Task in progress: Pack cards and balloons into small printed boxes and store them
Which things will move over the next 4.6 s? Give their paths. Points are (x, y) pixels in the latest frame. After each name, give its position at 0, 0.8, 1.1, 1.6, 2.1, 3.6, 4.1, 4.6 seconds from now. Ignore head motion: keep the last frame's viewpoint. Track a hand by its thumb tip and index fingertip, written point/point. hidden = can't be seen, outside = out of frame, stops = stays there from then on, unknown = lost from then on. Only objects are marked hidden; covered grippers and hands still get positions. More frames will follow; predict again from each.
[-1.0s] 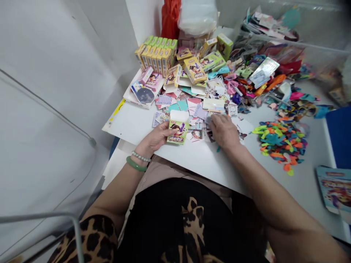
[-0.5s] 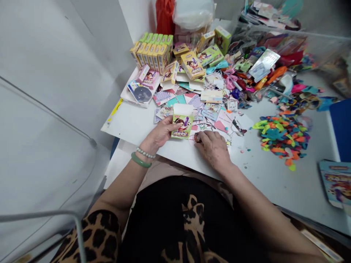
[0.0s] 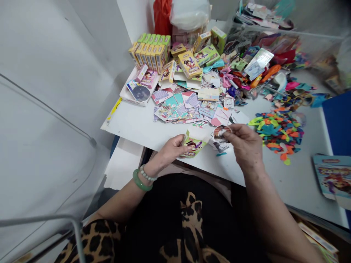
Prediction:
green printed box: (194, 146) (211, 150) (207, 145) (216, 147) (228, 154) (208, 137) (204, 142) (205, 151)
small dark trinket: hidden hidden hidden hidden hidden (224, 123) (205, 133) hidden
left hand: (196, 149)/(190, 145) (213, 155)/(208, 149) (209, 150)/(205, 145) (216, 153)/(213, 145) (231, 160)/(225, 153) (208, 143)/(207, 134) (205, 150)/(202, 141) (205, 160)/(206, 150)
right hand: (221, 131)/(221, 131) (223, 136)/(216, 137) (237, 133)/(227, 130) (263, 143)/(265, 146) (267, 142)/(267, 145) (230, 124)/(229, 124) (220, 136)/(212, 135) (211, 149)/(208, 147)

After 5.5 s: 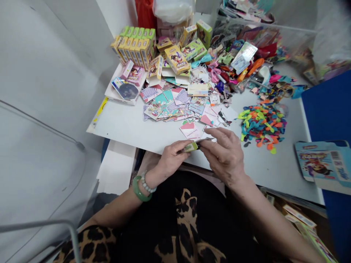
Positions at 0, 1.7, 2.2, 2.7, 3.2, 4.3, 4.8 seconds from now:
green printed box: (192, 147) (194, 171) (193, 171) (193, 171) (193, 173) hidden hidden
right hand: (203, 145)/(197, 145) (194, 164)/(198, 163) (201, 161)/(197, 160) (202, 162)/(197, 164) (203, 166)/(197, 167) unknown

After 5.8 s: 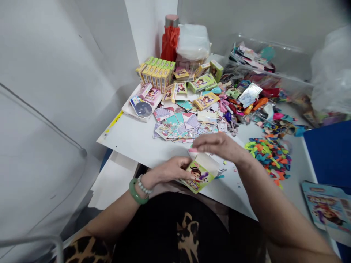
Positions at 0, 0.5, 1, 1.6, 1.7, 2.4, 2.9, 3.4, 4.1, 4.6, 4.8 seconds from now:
green printed box: (200, 174) (185, 154) (199, 184) (202, 195) (202, 191) (195, 169) (208, 177) (211, 176) (215, 181) (225, 182) (224, 181)
cream rectangular card: (207, 117) (212, 114) (211, 176) hidden hidden hidden hidden hidden hidden hidden hidden
small pink card: hidden hidden hidden hidden hidden (230, 150) (216, 170) hidden hidden hidden hidden
teal balloon: hidden hidden hidden hidden hidden hidden hidden (248, 169) (245, 170) (241, 174) (238, 174)
left hand: (201, 179)/(197, 172) (186, 159)/(180, 156) (196, 189)/(196, 187) (202, 200)/(203, 194) (200, 193)/(200, 189) (196, 172)/(193, 167) (209, 185)/(207, 174) (211, 180)/(207, 173) (218, 186)/(213, 178) (225, 188)/(222, 179) (223, 187)/(219, 179)
right hand: (195, 144)/(193, 145) (212, 115)/(214, 114) (230, 177)/(213, 180) (214, 189)/(206, 193) (216, 181)/(207, 182) (235, 152)/(235, 151) (220, 170)/(210, 168) (251, 174)/(243, 169) (251, 176)/(248, 175) (244, 175)/(239, 175) (246, 176)/(238, 172)

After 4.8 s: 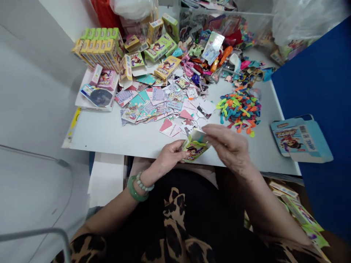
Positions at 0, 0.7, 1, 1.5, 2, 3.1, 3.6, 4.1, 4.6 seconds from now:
green printed box: (195, 148) (190, 145) (191, 152) (190, 160) (182, 172) (184, 174) (195, 167) hidden hidden
yellow printed box: (168, 67) (168, 67) (168, 67) (168, 67) (168, 67) (168, 67) (168, 67) (168, 67) (155, 70)
left hand: (193, 154)/(192, 147) (192, 153)/(191, 145) (188, 157)/(189, 148) (187, 167)/(188, 156) (182, 166)/(186, 165) (185, 166)/(190, 164) (195, 159)/(198, 157) (178, 149)/(184, 146) (158, 147)/(163, 143)
right hand: (208, 137)/(201, 135) (205, 142)/(196, 147) (208, 144)/(206, 144) (199, 158)/(196, 160) (185, 162)/(180, 164) (190, 169)/(183, 165) (207, 163)/(199, 160) (229, 152)/(224, 150) (157, 77)/(158, 66)

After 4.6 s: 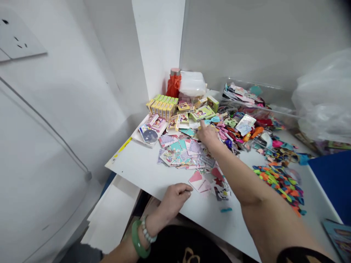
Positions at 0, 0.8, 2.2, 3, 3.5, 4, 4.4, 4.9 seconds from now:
yellow printed box: (200, 125) (185, 178) (197, 186) (203, 192) (205, 189) (204, 191) (210, 198) (220, 205)
teal rectangular card: hidden hidden (237, 162) (205, 194) (205, 185) (204, 181) (213, 190) (220, 197)
pale pink hair tie: hidden hidden hidden hidden hidden (247, 153) (244, 188) (229, 199)
left hand: (190, 195)/(194, 192) (192, 179)/(186, 174) (196, 192)/(194, 186) (205, 201)/(200, 194) (206, 195)/(203, 189) (207, 195)/(203, 190) (212, 204)/(207, 199) (220, 214)/(216, 201)
right hand: (200, 130)/(203, 122) (206, 170)/(203, 168) (248, 164)/(245, 167) (218, 199)/(207, 199) unknown

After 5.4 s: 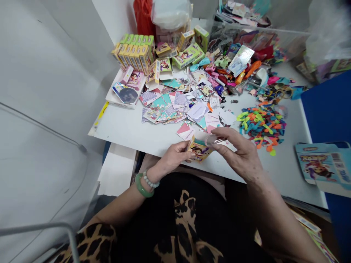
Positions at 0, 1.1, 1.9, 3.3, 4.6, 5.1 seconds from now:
yellow printed box: (200, 148) (197, 152) (203, 158) (203, 150) (207, 150) (209, 150)
teal rectangular card: (201, 142) hidden hidden (205, 143) (209, 144) hidden
teal and orange balloons: hidden hidden hidden (240, 147) (267, 145) (213, 139)
left hand: (199, 154)/(199, 148) (197, 158)/(198, 151) (202, 162)/(205, 158) (202, 155)/(201, 149) (205, 157)/(204, 149) (208, 158)/(209, 149)
right hand: (211, 145)/(207, 139) (212, 154)/(199, 152) (212, 154)/(206, 157) (245, 143)/(235, 142) (267, 145)/(265, 145) (222, 147)/(214, 148)

